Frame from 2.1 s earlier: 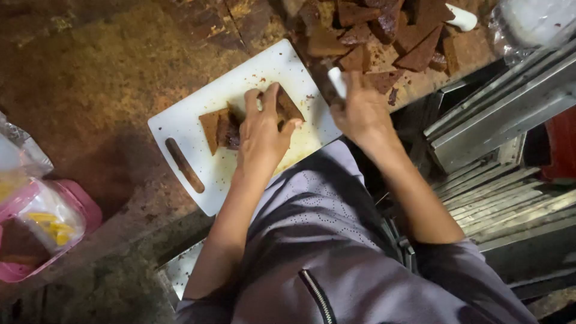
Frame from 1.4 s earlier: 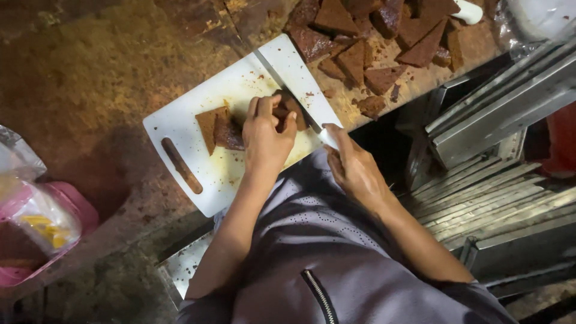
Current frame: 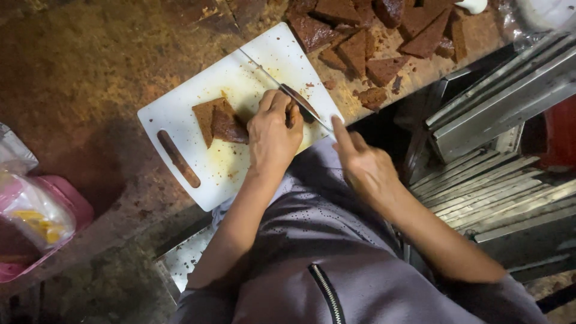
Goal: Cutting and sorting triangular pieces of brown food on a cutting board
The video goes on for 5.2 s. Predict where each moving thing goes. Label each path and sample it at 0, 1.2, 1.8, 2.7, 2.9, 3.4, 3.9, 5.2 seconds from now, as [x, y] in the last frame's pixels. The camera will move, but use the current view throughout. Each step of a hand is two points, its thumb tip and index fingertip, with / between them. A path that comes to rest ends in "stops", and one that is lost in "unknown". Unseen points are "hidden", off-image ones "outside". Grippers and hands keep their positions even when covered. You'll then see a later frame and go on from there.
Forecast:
white-handled knife: [297, 101] [293, 109] [332, 36] [385, 24] [392, 33] [301, 122] [355, 54] [323, 76]
brown triangular cake piece: [292, 108] [285, 111] [277, 107] [219, 59] stops
brown cake wedge: hidden hidden [296, 105] [341, 47] [321, 61] [284, 95] [227, 97] [106, 112]
left hand: [296, 110]/[290, 106] [291, 124]/[283, 110] [280, 117]/[272, 101] [357, 82]/[322, 21] [335, 86]/[302, 28] [307, 123]/[256, 70] [253, 117]/[209, 70] [300, 138]/[281, 114]
right hand: [335, 148]/[333, 119] [332, 164]/[331, 136] [340, 91]/[361, 66] [351, 80]/[359, 66] [348, 100]/[358, 77] [339, 180]/[340, 172] [364, 121]/[375, 106] [331, 131]/[340, 123]

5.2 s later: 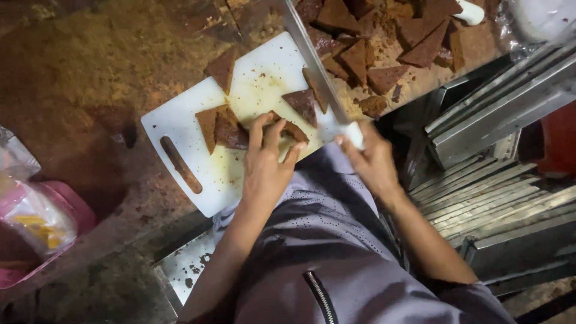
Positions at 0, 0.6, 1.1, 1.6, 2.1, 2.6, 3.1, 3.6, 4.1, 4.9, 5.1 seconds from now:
white-handled knife: [324, 86] [421, 37] [285, 126] [303, 108] [292, 103] [346, 89] [425, 14] stops
thin brown cake slice: [314, 88] [314, 88] [314, 88] [314, 88] [314, 88] [314, 88] [314, 88] [337, 81] [305, 113] hidden hidden
smooth brown cake triangle: [288, 129] [277, 90] [296, 77] stops
brown triangular cake piece: hidden hidden [237, 127] [297, 124] [295, 123] [297, 127] [290, 123] [295, 119] [291, 123] [294, 123] [295, 118]
left hand: [301, 146]/[283, 123] [301, 104]/[289, 77] [255, 143]/[219, 110] [305, 133]/[287, 109] [302, 129]/[290, 117] [303, 128]/[295, 110] [294, 132]/[278, 115] [288, 130]/[278, 109] [301, 116]/[292, 102] [285, 118]/[278, 107] [287, 118]/[277, 107]
right hand: [333, 139]/[342, 131] [373, 75]/[383, 70] [323, 177]/[322, 165] [334, 170]/[337, 160] [325, 165]/[331, 156] [362, 162]/[370, 154] [389, 53]/[384, 64] [338, 96]/[351, 81] [324, 139]/[308, 130] [402, 156]/[398, 149] [370, 107]/[373, 95]

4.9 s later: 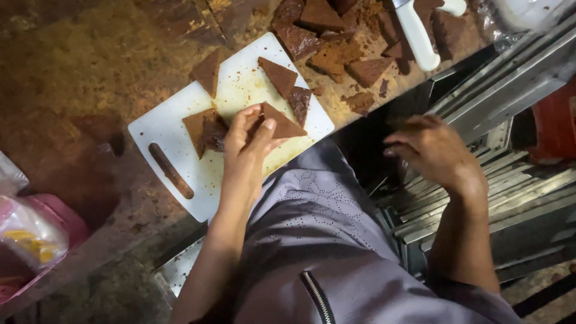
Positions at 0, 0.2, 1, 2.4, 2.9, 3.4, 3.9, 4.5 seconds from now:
dark glossy cake triangle: [300, 103] [300, 103] [313, 109] [151, 65] stops
smooth brown cake triangle: [279, 76] [279, 76] [279, 76] [279, 76] [290, 93] [296, 103] [297, 121] [69, 50]
brown triangular cake piece: [280, 124] [281, 120] [265, 128] hidden hidden hidden hidden hidden
reddish-brown cake triangle: hidden hidden hidden hidden [346, 104] [333, 97] [345, 122] [308, 121]
left hand: [270, 120]/[264, 109] [273, 120]/[263, 109] [256, 132]/[243, 104] [264, 82]/[290, 88] [338, 122]/[339, 115] [296, 109]/[291, 80] [288, 121]/[285, 121] [77, 59]/[65, 55]
right hand: [390, 153]/[387, 145] [356, 105]/[359, 92] [313, 115]/[319, 92] [364, 42]/[352, 36] [360, 97]/[356, 99] [331, 111]/[350, 89] [346, 125]/[355, 107] [343, 87]/[328, 74]

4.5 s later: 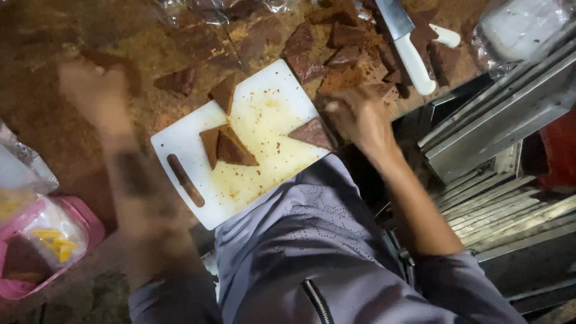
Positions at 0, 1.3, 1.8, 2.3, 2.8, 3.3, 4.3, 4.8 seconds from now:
white-handled knife: [401, 36] [401, 36] [401, 36] [401, 36] [401, 36] [401, 36] [286, 116] [311, 152]
smooth brown cake triangle: [106, 67] [104, 92] stops
thick brown cake wedge: hidden [279, 94] [278, 119] [272, 128] [274, 116] [286, 136] [293, 137] [291, 135]
left hand: [112, 76]/[102, 72] [284, 105]/[265, 87] [288, 133]/[273, 98] [283, 151]/[264, 106] [283, 137]/[254, 91] [292, 155]/[273, 113] [303, 146]/[290, 135] [301, 148]/[293, 138]

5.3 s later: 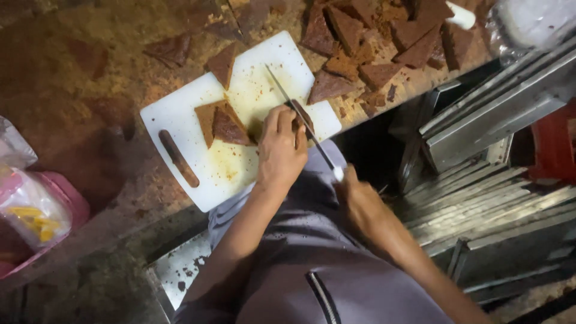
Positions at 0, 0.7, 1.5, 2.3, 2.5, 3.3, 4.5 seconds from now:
white-handled knife: [311, 131] [401, 24] stops
dark-topped cake wedge: [229, 127] [229, 127] [229, 127] [229, 127] [229, 127] [241, 123] [65, 118]
reddish-brown cake triangle: [328, 86] [328, 86] [318, 124] [275, 134] [155, 164] [135, 175] [135, 175]
thick brown cake wedge: [295, 117] [285, 113] [281, 98] [264, 129] [144, 162] [128, 169] hidden
left hand: [301, 128]/[295, 116] [282, 120]/[275, 95] [273, 106]/[265, 91] [266, 143]/[244, 119] [152, 160]/[126, 151] [234, 145]/[199, 108] [54, 116]/[34, 102]
right hand: [338, 189]/[344, 185] [363, 73]/[365, 41] [327, 135]/[328, 117] [290, 145]/[302, 103] [320, 114]/[328, 96] [258, 133]/[258, 119] [307, 159]/[299, 149]

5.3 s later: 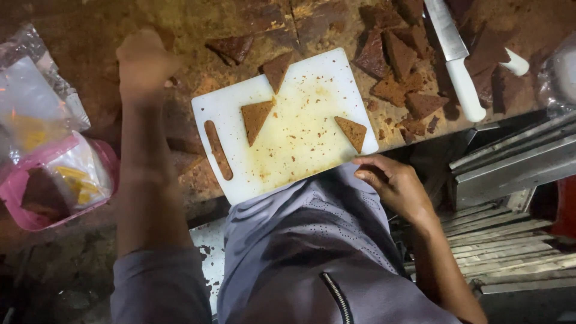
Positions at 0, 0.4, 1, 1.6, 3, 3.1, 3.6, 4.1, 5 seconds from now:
dark glossy cake triangle: [231, 49] [231, 49] [237, 45] [280, 49] hidden hidden hidden hidden hidden
light brown cake triangle: [255, 118] [255, 118] [255, 118] [255, 118] [281, 115] [298, 120] [337, 112] [369, 141] [228, 115]
thick brown cake triangle: [400, 55] [400, 55] [400, 55] [400, 55] [400, 55] [400, 55] [399, 51] [379, 122] [226, 110]
left hand: [168, 73]/[167, 70] [236, 36]/[221, 4] [242, 58]/[231, 35] [276, 64]/[282, 48] [284, 129]/[282, 107] [297, 133]/[299, 116] [331, 121]/[330, 107] [358, 134]/[362, 143] [236, 113]/[235, 100]
right hand: [357, 175]/[354, 162] [360, 137]/[359, 126] [368, 138]/[368, 129] [374, 144]/[371, 136] [380, 113]/[384, 104] [406, 95]/[411, 88] [397, 74]/[418, 49] [379, 126]/[394, 109] [386, 98]/[393, 79]

